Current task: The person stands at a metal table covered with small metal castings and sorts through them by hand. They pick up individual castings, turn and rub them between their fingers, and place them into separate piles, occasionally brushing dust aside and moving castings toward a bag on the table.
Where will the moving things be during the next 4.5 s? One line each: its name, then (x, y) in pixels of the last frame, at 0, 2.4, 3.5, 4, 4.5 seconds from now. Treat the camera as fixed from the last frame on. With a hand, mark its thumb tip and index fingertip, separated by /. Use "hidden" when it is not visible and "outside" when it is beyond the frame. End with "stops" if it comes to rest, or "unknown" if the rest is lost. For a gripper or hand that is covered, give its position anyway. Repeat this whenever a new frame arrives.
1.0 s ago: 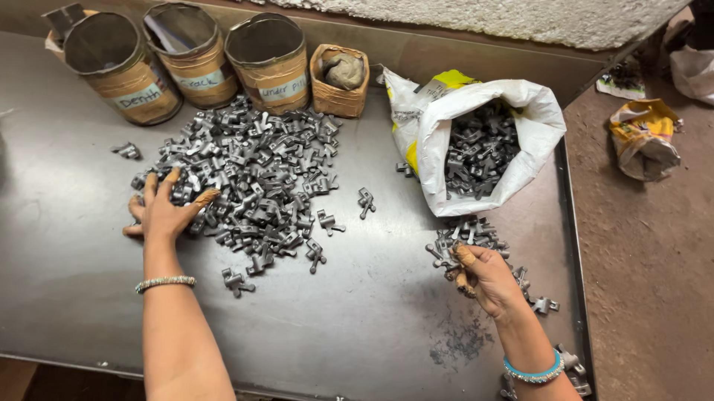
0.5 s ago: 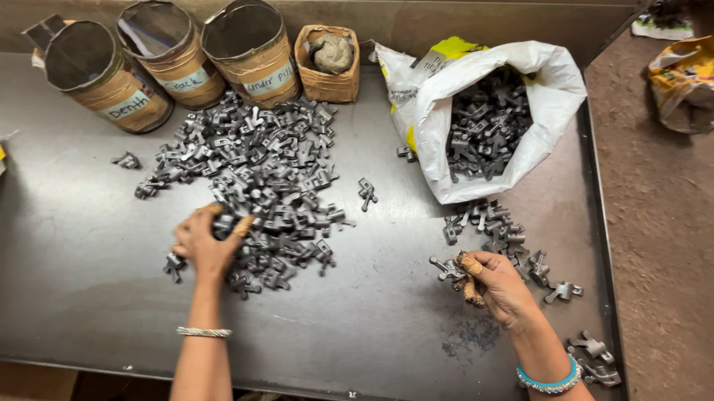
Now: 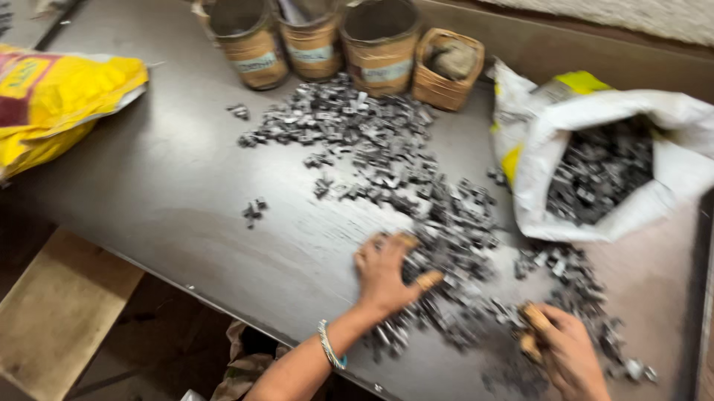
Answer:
pile of small metal castings: (413, 206) (452, 215) (461, 269) stops
small metal casting: hidden hidden hidden (307, 319) outside
left hand: (437, 278)/(413, 243) (392, 128)/(382, 102) (467, 337)/(465, 317) (300, 318)/(291, 320) outside
right hand: (532, 310)/(519, 313) (492, 298)/(495, 302) (523, 350)/(508, 347) outside/(509, 376) (527, 368)/(525, 342)

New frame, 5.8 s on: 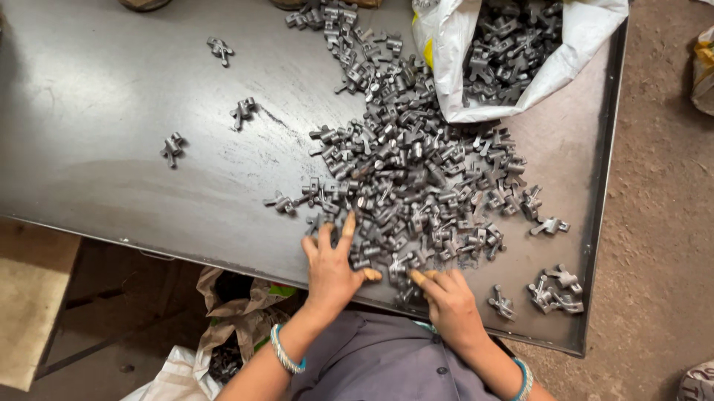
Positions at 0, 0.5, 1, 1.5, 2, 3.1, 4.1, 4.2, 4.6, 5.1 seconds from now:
pile of small metal castings: (413, 167) (412, 159) (412, 151) stops
small metal casting: hidden hidden hidden hidden hidden (449, 247) (436, 206) (442, 174) hidden hidden
left hand: (378, 277)/(352, 215) (374, 234)/(348, 181) (429, 255)/(433, 235) (427, 252)/(428, 241) (423, 252)/(416, 238) (433, 246)/(435, 242) (461, 222)/(441, 215) (469, 189)/(452, 181) (491, 44)/(507, 22) (448, 49)/(455, 19)
right hand: (429, 292)/(413, 273) (427, 262)/(429, 244) (458, 264)/(447, 252) (467, 250)/(454, 246) (470, 225)/(476, 209) (469, 246)/(468, 241) (458, 264)/(467, 251) (448, 266)/(464, 247) (439, 280)/(451, 269) (442, 290)/(456, 267)

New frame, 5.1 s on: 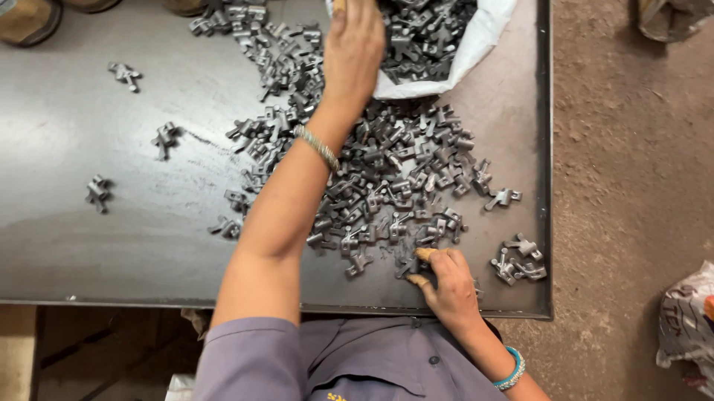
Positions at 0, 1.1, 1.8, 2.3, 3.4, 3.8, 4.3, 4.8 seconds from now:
small metal casting: (411, 266) (429, 195) hidden hidden hidden hidden hidden hidden
left hand: (369, 31)/outside (377, 246)/(365, 226) (376, 269)/(363, 225) (392, 248)/(382, 221) (385, 193)/(381, 163) (384, 247)/(382, 215) (390, 254)/(390, 241) (362, 253)/(355, 231)
right hand: (413, 276)/(422, 253) (430, 219)/(438, 188) (407, 250)/(418, 232) (429, 251)/(439, 231) (383, 260)/(404, 234) (415, 257)/(419, 243) (420, 247)/(415, 243) (387, 227)/(392, 199)

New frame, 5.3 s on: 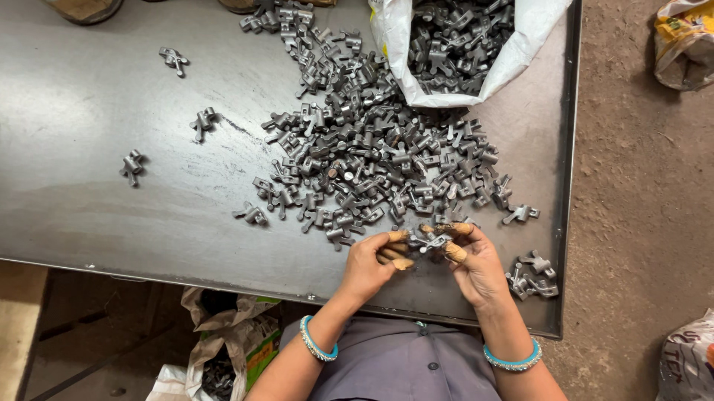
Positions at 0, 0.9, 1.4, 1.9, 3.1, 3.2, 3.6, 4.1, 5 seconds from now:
small metal casting: (431, 242) (443, 189) hidden hidden hidden hidden hidden hidden hidden
small metal casting: hidden (409, 238) (411, 242) (423, 247) hidden hidden hidden hidden hidden
small metal casting: hidden hidden hidden hidden hidden hidden hidden (442, 227) (435, 249)
left hand: (406, 261)/(403, 234) (381, 235)/(381, 229) (381, 240)/(384, 217) (405, 250)/(408, 235) (401, 244)/(405, 219) (407, 248)/(413, 223) (420, 253)/(425, 235) (413, 187)/(414, 160) (422, 257)/(427, 237)
right hand: (449, 247)/(454, 230) (442, 219)/(453, 195) (413, 256)/(422, 235) (441, 241)/(428, 242) (435, 257)/(447, 244) (443, 253)/(448, 246) (451, 244)/(439, 245) (424, 242)/(446, 217) (450, 250)/(442, 251)

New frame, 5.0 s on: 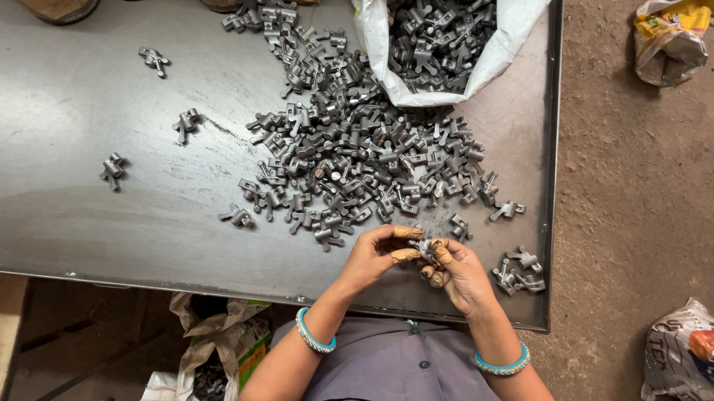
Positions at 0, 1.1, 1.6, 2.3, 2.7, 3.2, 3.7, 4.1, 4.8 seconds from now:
left hand: (412, 255)/(416, 235) (389, 242)/(399, 231) (402, 246)/(400, 226) (404, 193)/(389, 173) (399, 203)/(389, 186) (412, 178)/(406, 157) (400, 194)/(395, 170) (387, 244)/(396, 216) (399, 252)/(399, 238)
right hand: (440, 247)/(432, 248) (430, 246)/(433, 232) (430, 247)/(429, 241) (403, 229)/(408, 208) (413, 263)/(420, 238) (412, 259)/(415, 238) (422, 257)/(436, 239) (428, 251)/(435, 238) (435, 244)/(422, 236)

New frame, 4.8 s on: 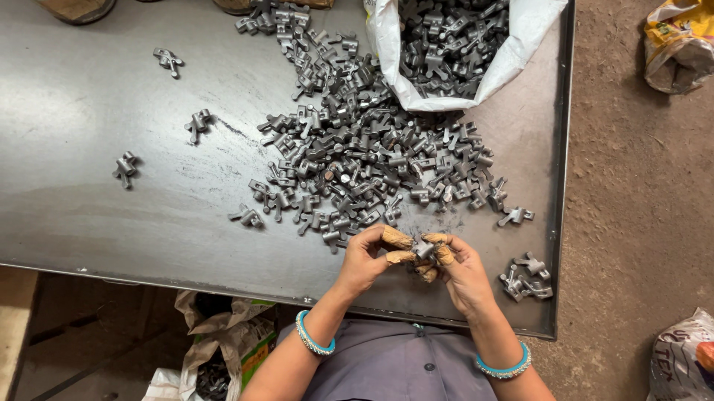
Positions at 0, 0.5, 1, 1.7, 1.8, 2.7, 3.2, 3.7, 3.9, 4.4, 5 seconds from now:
small metal casting: (424, 251) (420, 248) (442, 243) (436, 245) (432, 248) hidden hidden hidden hidden hidden hidden
small metal casting: hidden hidden (404, 250) (404, 250) (404, 250) (407, 246) (424, 248) (441, 219) (443, 229) hidden hidden
small metal casting: hidden hidden hidden hidden hidden hidden hidden hidden hidden (406, 254) (443, 95)
left hand: (406, 255)/(405, 241) (402, 251)/(402, 236) (394, 236)/(391, 218) (396, 242)/(391, 222) (383, 244)/(375, 216) (349, 265)/(343, 218) (393, 267)/(392, 224) (396, 265)/(392, 220) (396, 252)/(391, 217) (414, 242)/(420, 240) (420, 167)/(424, 150)
right hand: (441, 248)/(428, 240) (435, 255)/(430, 236) (437, 260)/(451, 239) (441, 257)/(447, 240) (438, 254)/(440, 245) (404, 258)/(419, 239) (439, 259)/(436, 247) (452, 224)/(458, 207) (452, 237)/(460, 217) (442, 262)/(446, 232) (437, 258)/(441, 234)

